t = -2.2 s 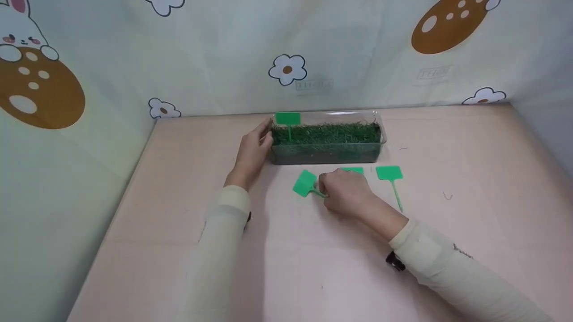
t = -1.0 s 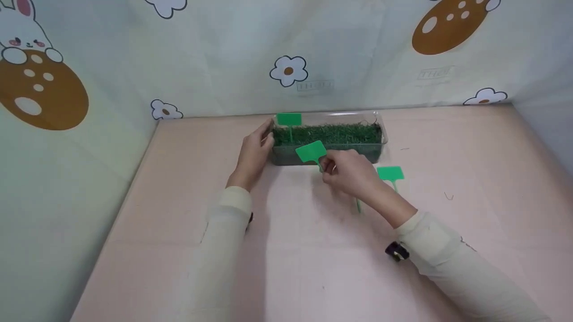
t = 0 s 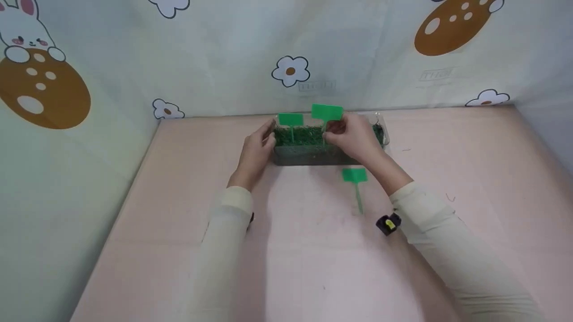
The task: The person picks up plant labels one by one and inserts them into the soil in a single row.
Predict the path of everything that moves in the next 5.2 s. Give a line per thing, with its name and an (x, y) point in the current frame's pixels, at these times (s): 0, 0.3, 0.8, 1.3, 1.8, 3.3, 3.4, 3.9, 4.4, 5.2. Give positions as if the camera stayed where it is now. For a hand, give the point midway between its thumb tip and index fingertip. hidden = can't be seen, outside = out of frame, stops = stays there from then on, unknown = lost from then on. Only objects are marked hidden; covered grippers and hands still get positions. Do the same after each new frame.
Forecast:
right hand: (322, 134) (317, 129) (315, 130) (315, 131) (315, 132) (317, 138) (316, 138) (320, 136) (329, 133) (340, 133)

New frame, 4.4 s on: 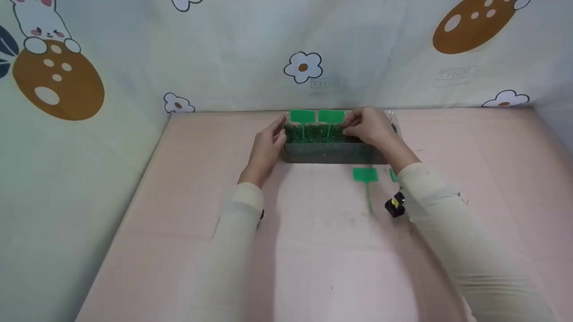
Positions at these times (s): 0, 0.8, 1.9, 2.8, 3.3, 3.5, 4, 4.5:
right hand: (340, 132) (351, 132) (361, 129) (365, 145) (363, 165) (363, 172) (364, 181) (364, 186)

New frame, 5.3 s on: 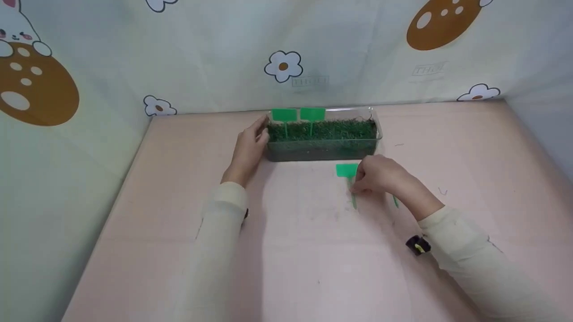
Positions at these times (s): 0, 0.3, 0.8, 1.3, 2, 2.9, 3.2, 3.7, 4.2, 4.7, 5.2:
green T-shaped plant label: (347, 171) (346, 171) (341, 171) (339, 172) (331, 176) (333, 170) (332, 164) (334, 147) (335, 139) (336, 128) (339, 117)
right hand: (351, 193) (353, 198) (354, 195) (348, 187) (348, 193) (343, 185) (343, 178) (344, 166) (344, 159) (343, 149) (344, 139)

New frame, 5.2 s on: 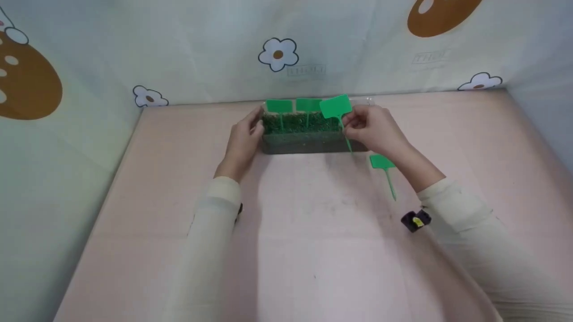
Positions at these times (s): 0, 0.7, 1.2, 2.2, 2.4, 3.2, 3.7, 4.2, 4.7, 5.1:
green T-shaped plant label: (336, 108) (338, 96) (338, 91) (344, 96) (342, 98) (339, 107) (337, 107) (334, 108) stops
right hand: (341, 131) (341, 120) (341, 115) (335, 110) (334, 113) (334, 119) (336, 121) (341, 116) (355, 113) (336, 109)

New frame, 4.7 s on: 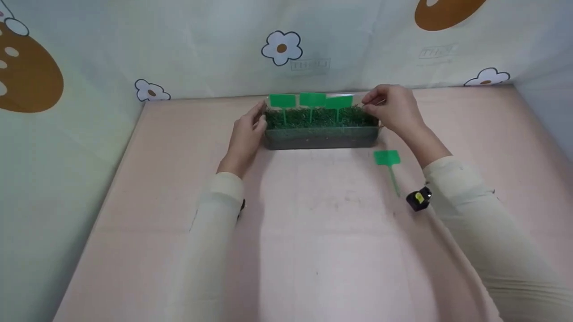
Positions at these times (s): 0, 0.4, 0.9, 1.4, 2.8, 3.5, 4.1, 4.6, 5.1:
green T-shaped plant label: (387, 158) (387, 158) (387, 158) (387, 158) (387, 158) (387, 158) (387, 158) (374, 163) (377, 161)
right hand: (359, 108) (340, 104) (348, 100) (349, 102) (377, 124) (386, 157) (395, 190) (399, 190) (402, 185)

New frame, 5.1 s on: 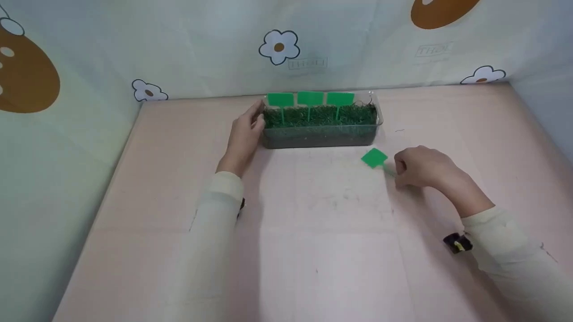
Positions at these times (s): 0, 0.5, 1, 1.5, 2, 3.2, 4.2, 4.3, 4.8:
green T-shaped plant label: (375, 158) (362, 148) (378, 113) (369, 84) (402, 73) (387, 78) (366, 99) stops
right hand: (400, 183) (385, 172) (387, 149) (379, 116) (370, 99) (364, 98) (359, 118) (359, 118) (361, 109)

